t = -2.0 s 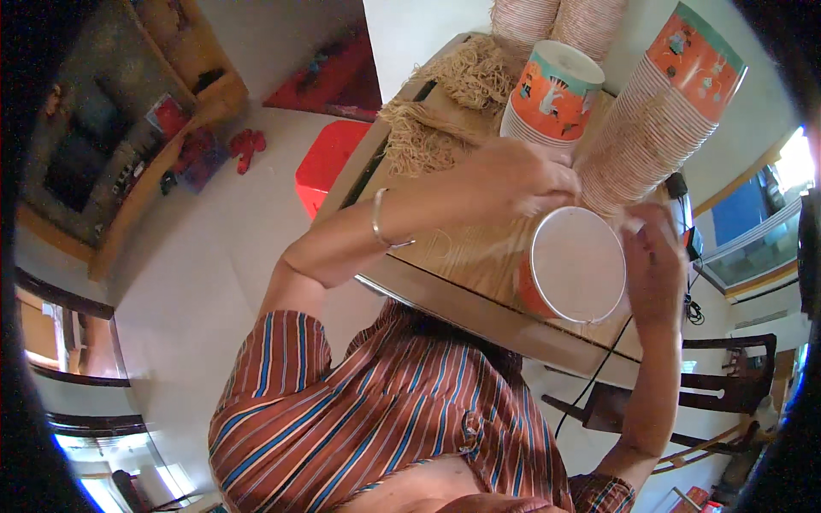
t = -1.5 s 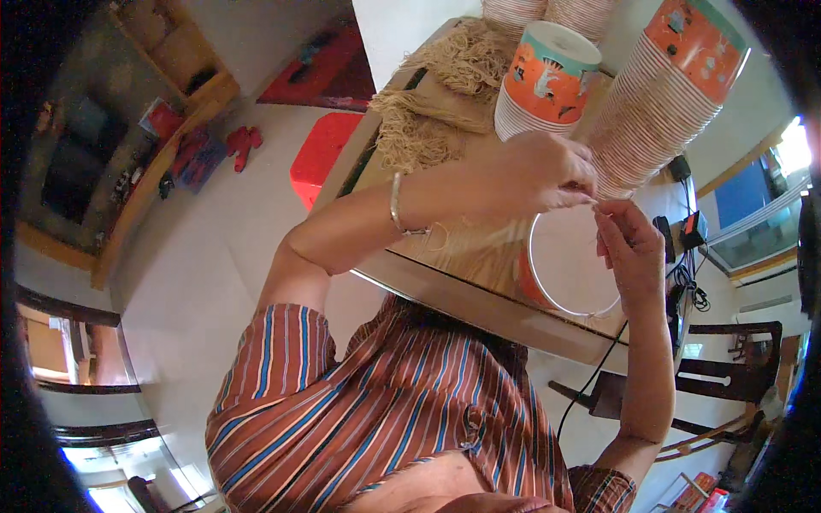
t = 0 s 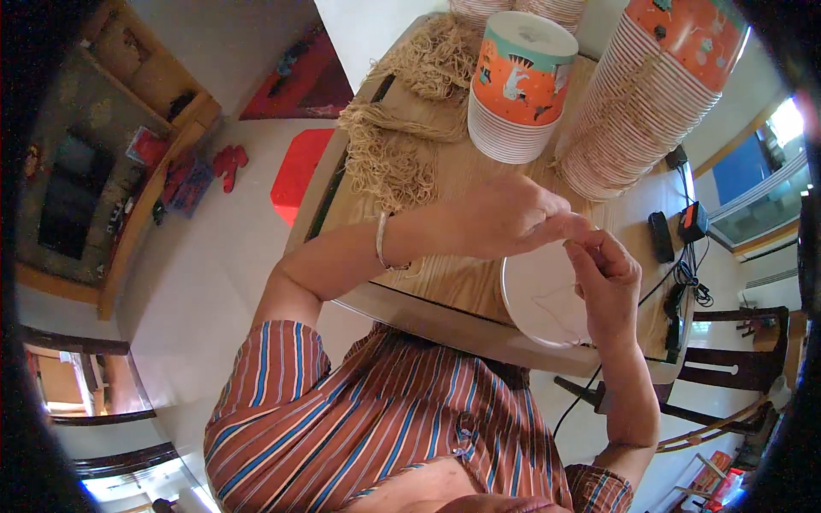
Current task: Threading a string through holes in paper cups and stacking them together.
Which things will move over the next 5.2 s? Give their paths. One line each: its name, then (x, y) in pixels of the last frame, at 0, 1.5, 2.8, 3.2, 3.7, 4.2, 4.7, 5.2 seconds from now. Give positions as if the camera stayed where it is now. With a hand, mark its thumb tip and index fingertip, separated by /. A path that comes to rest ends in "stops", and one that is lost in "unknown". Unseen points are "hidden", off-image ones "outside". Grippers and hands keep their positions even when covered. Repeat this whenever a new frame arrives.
orange paper cup with white interior: (552, 285) (553, 278) (568, 304) (569, 307) (570, 310) (571, 315) (572, 316) (578, 313)
piece of tan twine: (564, 250) (550, 260) (536, 285) (534, 289) (536, 291) (537, 294) (539, 294) (565, 279)
left hand: (574, 229)/(551, 224) (538, 249)/(536, 240) (527, 271)/(538, 244) (528, 274)/(541, 248) (530, 276)/(540, 252) (529, 280)/(536, 258) (530, 280)/(538, 261) (565, 262)/(556, 254)
right hand: (572, 248)/(569, 245) (552, 261)/(557, 262) (558, 265)/(548, 271) (557, 270)/(544, 273) (557, 273)/(546, 276) (556, 275)/(545, 279) (559, 274)/(549, 279) (573, 286)/(569, 291)

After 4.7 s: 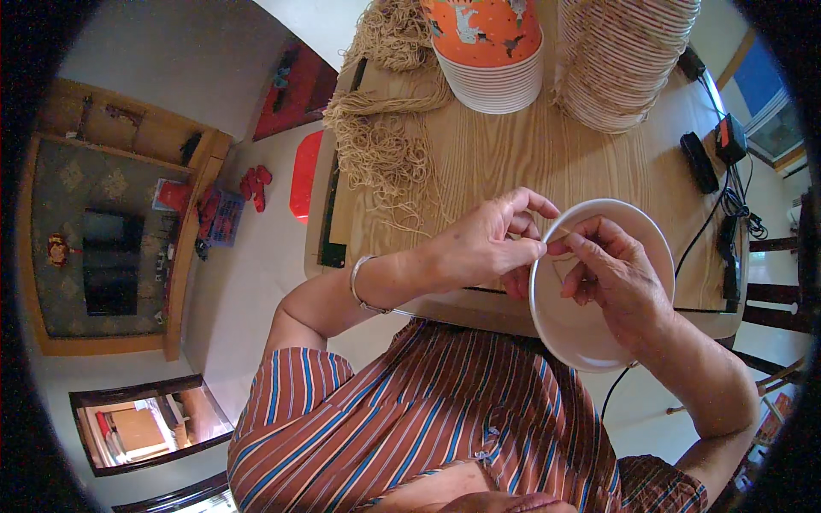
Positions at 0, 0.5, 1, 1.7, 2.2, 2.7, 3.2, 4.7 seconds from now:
piece of tan twine: (557, 260) (577, 242) (574, 258) (583, 239) (579, 240) (572, 239) (572, 247) (570, 236)
left hand: (541, 247)/(551, 220) (567, 224)/(563, 212) (573, 241)/(557, 238) (570, 243)/(574, 227) (567, 247)/(571, 228) (547, 213)/(557, 204) (552, 224)/(563, 216) (543, 207)/(554, 204)
right hand: (576, 233)/(566, 241) (589, 249)/(586, 256) (578, 246)/(577, 252) (593, 253)/(594, 240) (589, 249)/(591, 237) (582, 242)/(582, 247) stops

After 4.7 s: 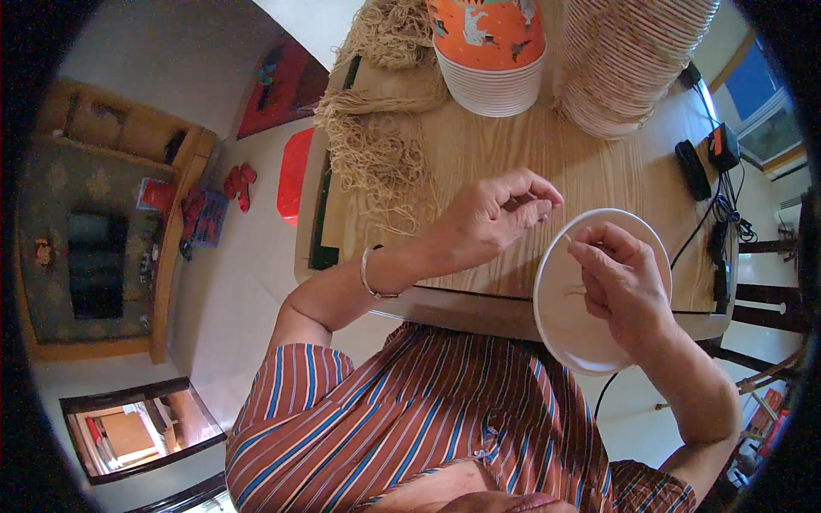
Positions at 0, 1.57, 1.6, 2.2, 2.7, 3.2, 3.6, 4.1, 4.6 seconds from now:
piece of tan twine: (570, 241) (568, 265) (568, 265) (566, 253) (568, 301) (568, 298) (567, 298) (565, 295) (551, 221)
left hand: (544, 212)/(553, 209) (558, 267)/(560, 254) (557, 267)/(560, 254) (544, 232)/(558, 220) (549, 235)/(561, 225) (547, 243)/(560, 231) (544, 246)/(553, 237) (543, 244)/(548, 237) (530, 179)/(540, 183)
right hand: (578, 246)/(575, 252) (579, 269)/(583, 266) (579, 268)/(582, 266) (574, 256)/(571, 257) (573, 257)/(570, 256) (569, 256)/(571, 255) (571, 252)/(567, 256) (569, 251)/(563, 253) (570, 258)/(566, 260)

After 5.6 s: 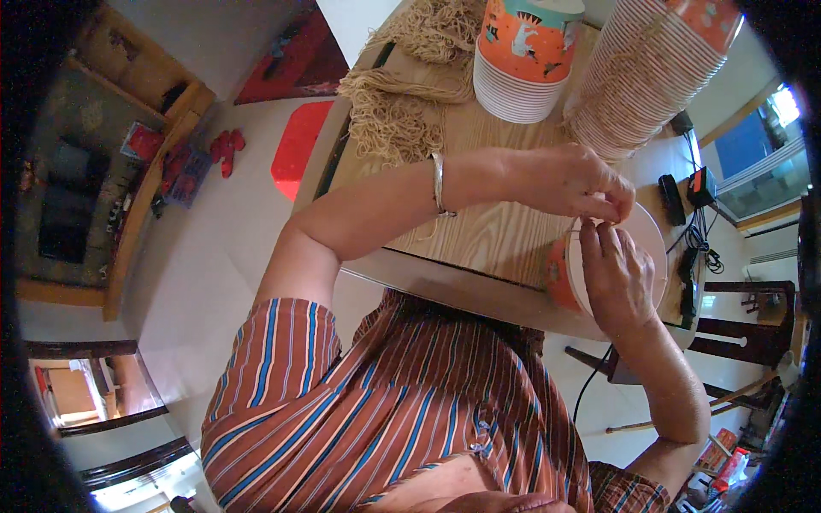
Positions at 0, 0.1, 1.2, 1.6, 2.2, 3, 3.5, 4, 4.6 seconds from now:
orange paper cup with white interior: (604, 263) (605, 259) (625, 248) stops
piece of tan twine: (590, 223) (590, 221) (604, 258) (607, 259) (601, 248) (597, 250) (579, 231) (592, 228) (589, 224)
left hand: (616, 220)/(614, 216) (615, 220)/(612, 218) (579, 276)/(596, 271) (573, 266)/(587, 263) (570, 261)/(595, 247) (575, 262)/(588, 251) (565, 235)/(566, 228) (584, 231)/(580, 223) (585, 231)/(588, 227)
right hand: (591, 253)/(591, 218) (592, 251)/(593, 225) (599, 225)/(593, 239) (598, 226)/(588, 240) (594, 221)/(585, 236) (592, 225)/(580, 235) (588, 228)/(591, 230) (597, 232)/(597, 228) (597, 230)/(597, 226)

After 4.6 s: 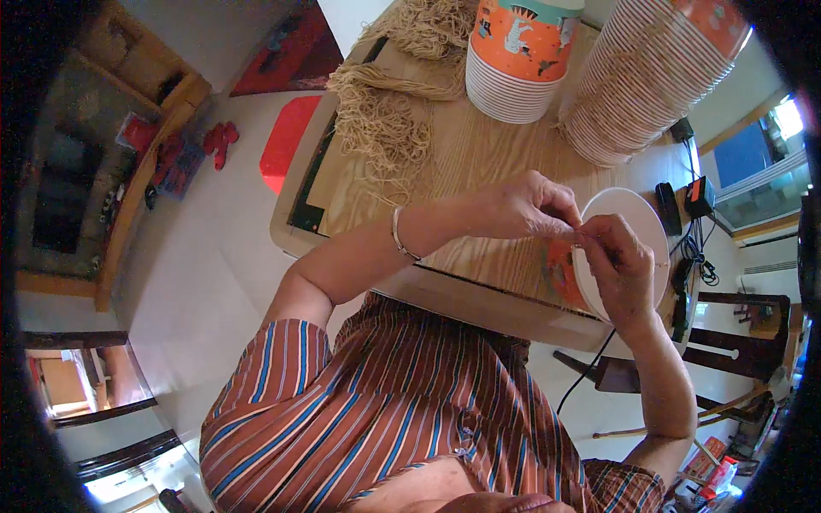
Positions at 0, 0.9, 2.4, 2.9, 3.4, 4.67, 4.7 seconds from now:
piece of tan twine: (577, 233) (587, 239) (586, 245) (589, 248) (585, 241) (593, 247) (593, 247)
right hand: (585, 240)/(586, 235) (595, 230)/(592, 241) (598, 250)/(599, 247) (598, 243)/(595, 253) (599, 246)/(601, 240) stops

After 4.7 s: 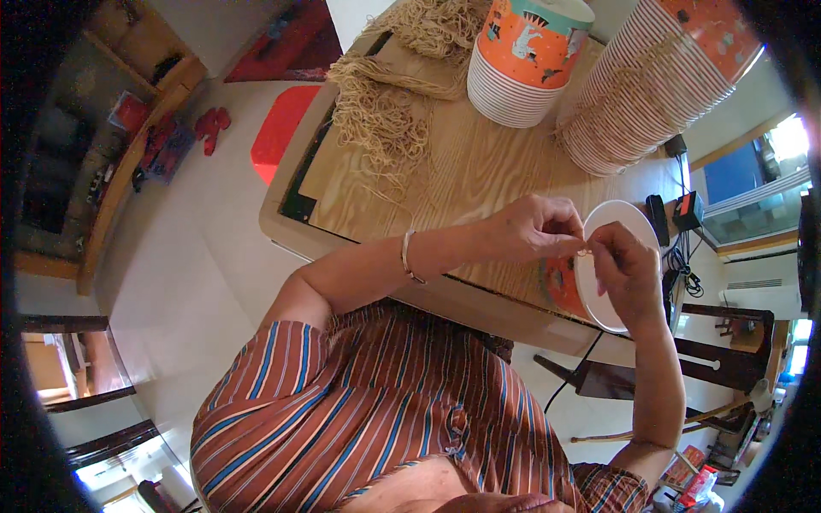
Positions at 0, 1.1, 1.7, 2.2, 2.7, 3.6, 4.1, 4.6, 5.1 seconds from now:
piece of tan twine: (585, 253) (582, 248) (581, 247) (581, 251) (580, 254) (584, 252) (582, 253) (587, 248) (603, 261)
left hand: (578, 252)/(577, 247) (579, 240)/(580, 245) (566, 257)/(570, 251) (556, 257)/(561, 253) (569, 269)/(570, 249) (563, 261)/(560, 256) (561, 264)/(560, 253) (574, 260)/(576, 248) (572, 267)/(572, 257)
right hand: (595, 247)/(593, 249) (594, 251)/(592, 243) (597, 250)/(597, 246) (599, 252)/(600, 249) (594, 257)/(595, 254) (601, 250)/(599, 253) (606, 252)/(602, 255) (601, 250)/(603, 244) (629, 254)/(644, 243)

